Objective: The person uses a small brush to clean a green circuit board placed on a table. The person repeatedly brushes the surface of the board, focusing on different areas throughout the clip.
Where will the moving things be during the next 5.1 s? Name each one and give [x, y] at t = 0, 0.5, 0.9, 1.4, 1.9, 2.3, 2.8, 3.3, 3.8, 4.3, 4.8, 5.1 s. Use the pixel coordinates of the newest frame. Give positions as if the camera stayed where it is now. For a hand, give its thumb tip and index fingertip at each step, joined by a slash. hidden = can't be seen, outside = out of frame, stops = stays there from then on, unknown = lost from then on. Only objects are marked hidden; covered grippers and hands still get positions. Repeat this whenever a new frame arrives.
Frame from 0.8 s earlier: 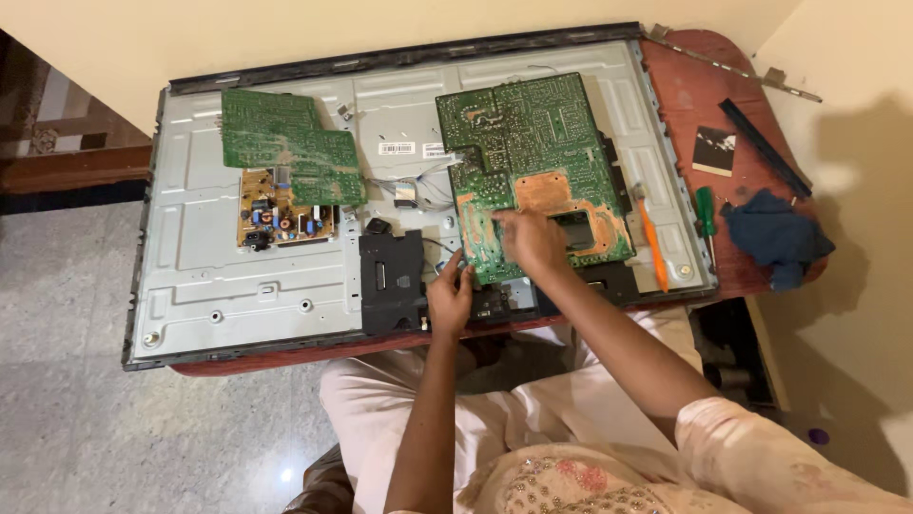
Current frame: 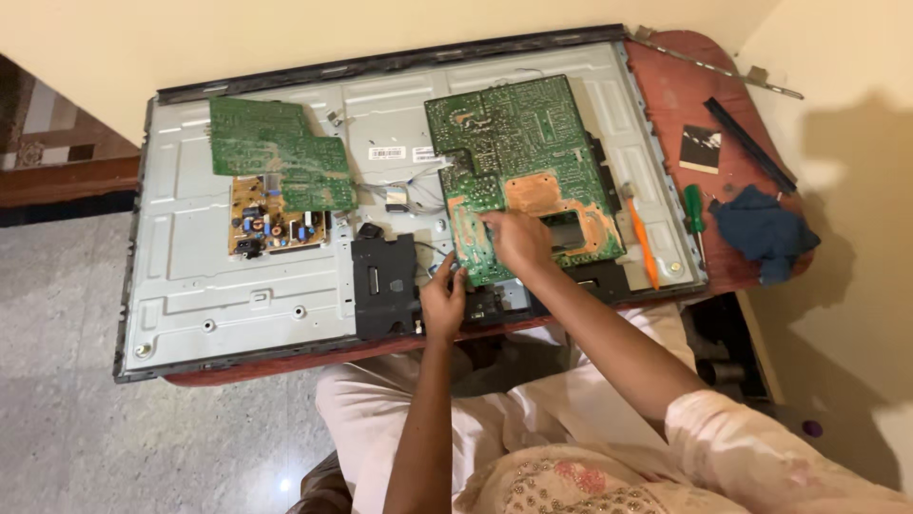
small brush: [484, 218] [494, 208] [491, 203] [488, 201] [495, 211] [494, 209] [496, 213] [500, 237] [501, 253] [501, 254] [503, 257] [499, 249]
right hand: [493, 223]/[480, 216] [508, 220]/[493, 209] [507, 216]/[490, 200] [504, 214]/[487, 203] [504, 214]/[488, 209] [505, 214]/[488, 205] [506, 218]/[492, 210] [518, 249]/[501, 237] [515, 257]/[495, 248] [522, 266]/[495, 252] [520, 269]/[499, 257] [515, 258]/[505, 248]

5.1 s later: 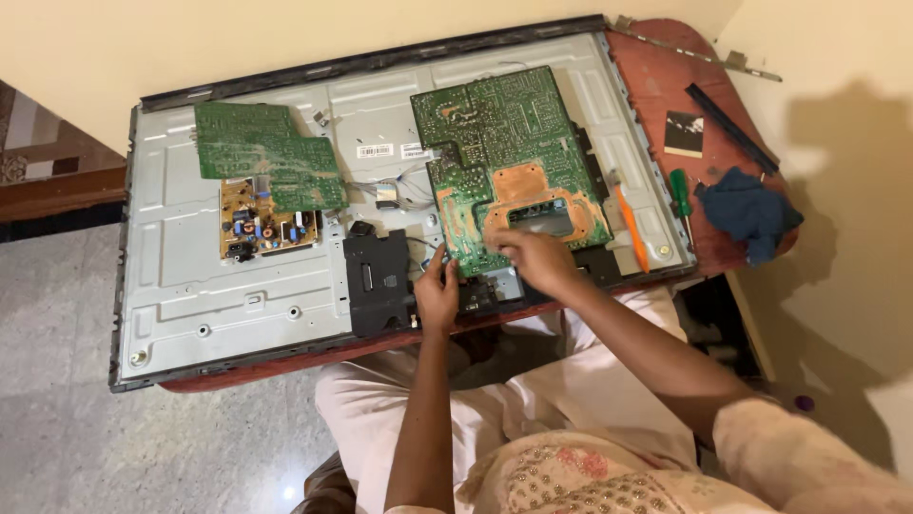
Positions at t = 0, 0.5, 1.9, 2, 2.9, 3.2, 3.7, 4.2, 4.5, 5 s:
small brush: [489, 243] [492, 251] [479, 237] [485, 242] [495, 247] [486, 237] [490, 243] [482, 235] [468, 223] [472, 232]
right hand: [506, 250]/[495, 241] [495, 257]/[490, 245] [490, 247]/[482, 242] [497, 254]/[487, 246] [507, 257]/[498, 252] [497, 249]/[492, 247] [502, 256]/[493, 249] [490, 244]/[485, 237] [477, 235]/[473, 227] [485, 242]/[476, 234]

